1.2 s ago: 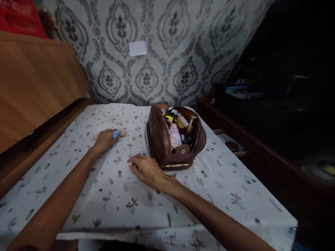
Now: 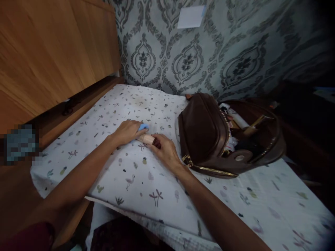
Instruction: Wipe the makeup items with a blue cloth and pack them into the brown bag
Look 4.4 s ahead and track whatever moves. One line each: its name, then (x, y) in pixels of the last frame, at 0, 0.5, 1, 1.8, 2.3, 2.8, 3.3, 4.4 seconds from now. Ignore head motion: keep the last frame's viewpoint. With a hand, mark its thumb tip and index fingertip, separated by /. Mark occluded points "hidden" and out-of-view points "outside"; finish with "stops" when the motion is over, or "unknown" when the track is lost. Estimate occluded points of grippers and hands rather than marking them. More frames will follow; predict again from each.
beige cosmetic tube: (145, 138) (142, 138) (132, 140) (138, 140) (144, 140) (146, 138) (147, 138) (150, 141)
right hand: (149, 145)/(149, 138) (149, 137)/(153, 137) (146, 142)/(152, 137) (147, 144)/(151, 135) (148, 143)/(150, 139) (150, 141)/(153, 140) (149, 142)/(152, 141) (147, 146)/(151, 142)

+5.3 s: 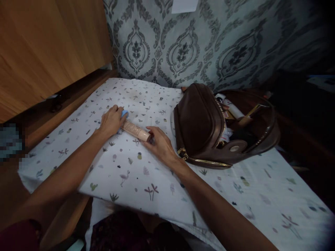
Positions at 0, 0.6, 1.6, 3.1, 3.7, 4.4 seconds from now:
blue cloth: (124, 114) hidden (125, 130) (154, 127) (142, 129) (147, 135)
beige cosmetic tube: (133, 130) (139, 128) (137, 128) (136, 118) (156, 111) (170, 115)
left hand: (127, 113)/(124, 112) (136, 117)/(134, 119) (130, 115)/(132, 117) (151, 127)/(156, 127) (150, 117)/(148, 119) (152, 123)/(153, 120)
right hand: (144, 142)/(144, 130) (147, 135)/(148, 132) (150, 127)/(151, 137) (150, 125)/(149, 134) (151, 122)/(152, 126) (157, 123)/(159, 119)

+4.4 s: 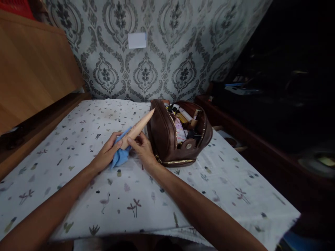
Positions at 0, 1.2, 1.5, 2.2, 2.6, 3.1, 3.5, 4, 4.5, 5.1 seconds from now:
blue cloth: (121, 151) (130, 173) (135, 174) (135, 176) stops
beige cosmetic tube: (138, 129) (158, 116) hidden (192, 111) (192, 113) (189, 115) (195, 115) (193, 114) (198, 110) (192, 111)
left hand: (123, 139)/(125, 136) (140, 159)/(138, 161) (146, 160)/(135, 165) (145, 162)/(138, 169) (146, 164)/(139, 170) (145, 164)/(140, 171) (146, 163)/(139, 169) stops
right hand: (127, 138)/(131, 134) (140, 142)/(146, 130) (189, 110)/(193, 103) (180, 121)/(178, 115) (175, 132)/(177, 115) (177, 131)/(174, 119) (179, 127)/(179, 120) (177, 132)/(178, 115) (179, 127)/(181, 119) (179, 131)/(178, 119)

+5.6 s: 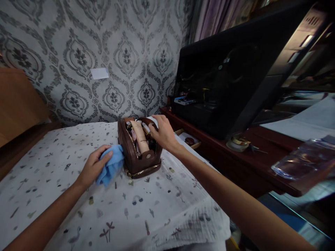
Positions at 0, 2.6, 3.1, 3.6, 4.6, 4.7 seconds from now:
blue cloth: (111, 164) hidden (110, 146) stops
left hand: (115, 151)/(115, 152) (125, 128)/(130, 126) (144, 127)/(145, 125) (147, 126)/(145, 126) (137, 122)/(140, 120) (129, 123)/(129, 116)

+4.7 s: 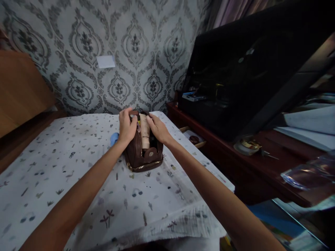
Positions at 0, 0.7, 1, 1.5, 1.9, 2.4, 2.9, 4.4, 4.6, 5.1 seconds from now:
blue cloth: (114, 139) (114, 139) (114, 139) (114, 139) (117, 144) (92, 143) (87, 141) stops
beige cosmetic tube: (145, 132) (142, 138) (143, 140) (143, 141) (146, 142) (146, 142) (146, 142) (146, 142) hidden hidden
left hand: (133, 115)/(133, 109) (130, 121)/(130, 114) (130, 120)/(131, 114) (126, 124)/(132, 115) (116, 146)/(120, 138) (92, 147)/(95, 137) unknown
right hand: (146, 115)/(146, 114) (136, 121)/(136, 122) (133, 122)/(133, 122) (127, 125)/(136, 125) (130, 126)/(137, 125) (130, 126)/(138, 124) (130, 126)/(139, 123) (131, 126)/(139, 121) (145, 124)/(144, 118) (144, 125)/(145, 118)

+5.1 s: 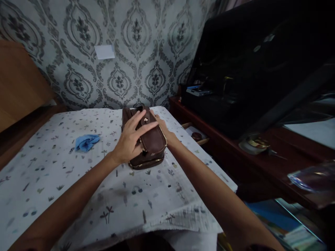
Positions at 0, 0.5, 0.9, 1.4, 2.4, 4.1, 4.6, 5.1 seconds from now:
left hand: (147, 136)/(157, 120) (155, 150)/(158, 127) (152, 147)/(155, 131) (160, 163)/(156, 127) (157, 156)/(155, 131) unknown
right hand: (145, 122)/(146, 114) (147, 123)/(143, 113) (159, 123)/(152, 117) (153, 123)/(151, 117) (152, 122)/(148, 112) stops

